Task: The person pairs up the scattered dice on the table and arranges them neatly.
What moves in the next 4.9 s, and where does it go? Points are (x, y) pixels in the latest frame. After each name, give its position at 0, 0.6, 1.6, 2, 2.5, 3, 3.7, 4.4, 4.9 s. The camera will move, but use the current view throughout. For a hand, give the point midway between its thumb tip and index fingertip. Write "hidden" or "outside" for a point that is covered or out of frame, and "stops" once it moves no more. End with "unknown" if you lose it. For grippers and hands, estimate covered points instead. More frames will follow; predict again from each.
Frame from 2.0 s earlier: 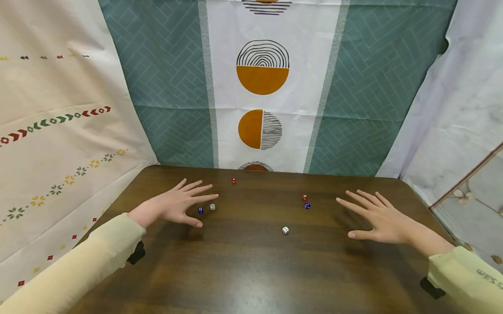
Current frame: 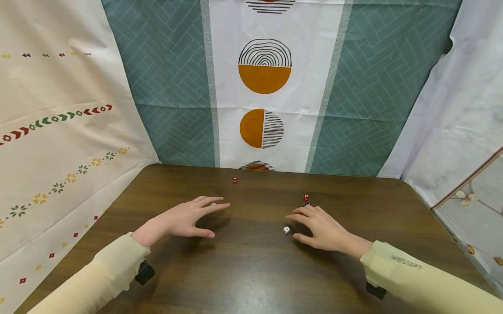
white die: (286, 230) (286, 230) (279, 239) (273, 243) (268, 245) stops
left hand: (219, 221) (220, 222) (234, 231) (243, 237) (252, 241) (257, 244) (261, 245) stops
right hand: (288, 228) (285, 232) (277, 241) (272, 245) (267, 246) stops

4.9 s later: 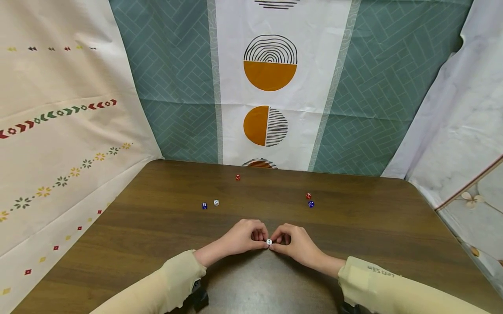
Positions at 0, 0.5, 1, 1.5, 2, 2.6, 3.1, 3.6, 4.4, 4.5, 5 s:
white die: (216, 202) (216, 202) (216, 202) (216, 202) (216, 202) (216, 200) (216, 199) (217, 200) (233, 210) (235, 212) (244, 219)
left hand: (265, 245) (266, 246) (267, 244) (266, 242) (264, 240) (225, 204) (215, 199) (215, 201) (231, 211) (233, 213) (242, 221)

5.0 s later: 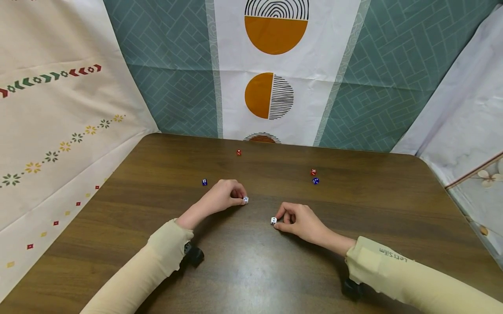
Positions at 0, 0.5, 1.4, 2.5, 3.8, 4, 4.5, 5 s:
white die: (246, 200) (255, 209) (265, 218) (269, 219) stops
left hand: (243, 202) (252, 210) (262, 220) (266, 221) stops

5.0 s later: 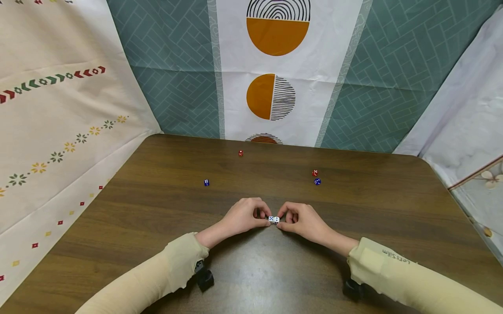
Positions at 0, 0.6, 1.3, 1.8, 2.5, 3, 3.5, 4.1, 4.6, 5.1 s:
blue die: (207, 182) (207, 182) (207, 182) (207, 182) (207, 182) (207, 183) (207, 183) (211, 183) (229, 187) (246, 191)
left hand: (268, 221) (268, 221) (262, 219) (249, 214) (213, 184) (202, 183) (203, 185) (208, 185) (225, 189) (243, 193)

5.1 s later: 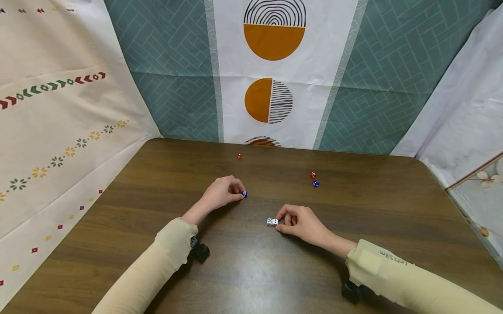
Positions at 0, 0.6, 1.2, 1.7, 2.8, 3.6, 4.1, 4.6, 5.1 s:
blue die: (244, 194) (259, 202) (268, 208) stops
left hand: (241, 196) (257, 203) (264, 209) stops

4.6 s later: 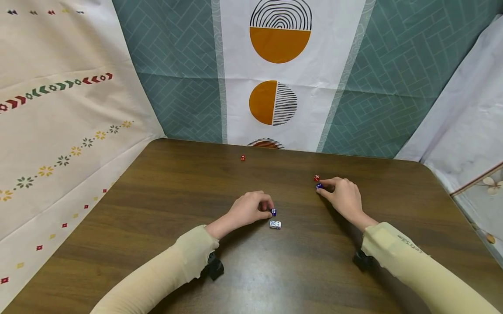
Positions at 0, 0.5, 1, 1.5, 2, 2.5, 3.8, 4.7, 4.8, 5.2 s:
blue die: (319, 187) (316, 188) (303, 196) (290, 202) (283, 207) (279, 211) stops
right hand: (317, 187) (315, 189) (301, 196) (288, 203) (281, 208) (278, 212) stops

